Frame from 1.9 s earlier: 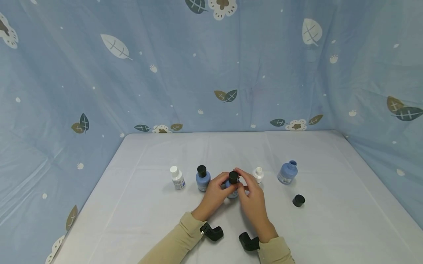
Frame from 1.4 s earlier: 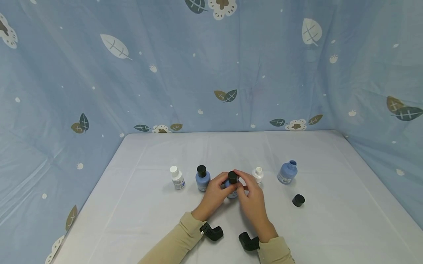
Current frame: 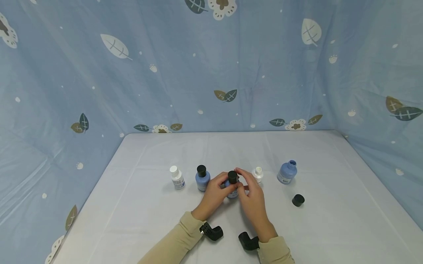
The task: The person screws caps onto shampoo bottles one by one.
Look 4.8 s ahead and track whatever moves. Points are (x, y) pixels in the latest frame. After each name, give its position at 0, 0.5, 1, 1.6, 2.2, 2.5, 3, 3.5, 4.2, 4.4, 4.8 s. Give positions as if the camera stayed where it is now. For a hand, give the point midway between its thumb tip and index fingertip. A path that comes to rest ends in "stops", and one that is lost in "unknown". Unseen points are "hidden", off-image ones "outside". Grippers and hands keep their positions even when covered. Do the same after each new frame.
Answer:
left hand: (237, 183) (236, 183) (236, 183) (237, 183) (237, 182) (237, 181) (237, 183) (236, 179) (237, 165) (247, 167) (262, 164)
right hand: (237, 178) (234, 179) (235, 179) (236, 179) (236, 178) (237, 178) (238, 177) (248, 173) (260, 175) (267, 176) (266, 183)

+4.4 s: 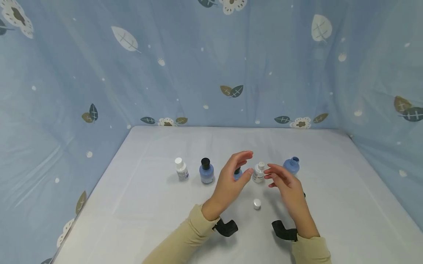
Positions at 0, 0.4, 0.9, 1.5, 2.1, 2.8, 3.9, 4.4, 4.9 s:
small white bottle: (259, 173) (259, 173) (260, 170) (262, 172) (264, 173) (264, 174) (265, 177) stops
white bottle cap: (257, 204) (257, 204) (257, 204) (265, 195) (272, 186) (280, 178) (275, 170) (270, 173) (268, 173)
left hand: (250, 162) (265, 160) (263, 163) (267, 171) (268, 174) (269, 175) (272, 179) stops
right hand: (269, 171) (268, 178) (260, 193) (256, 205) (268, 189) (277, 178) (275, 172) (269, 175) (269, 176)

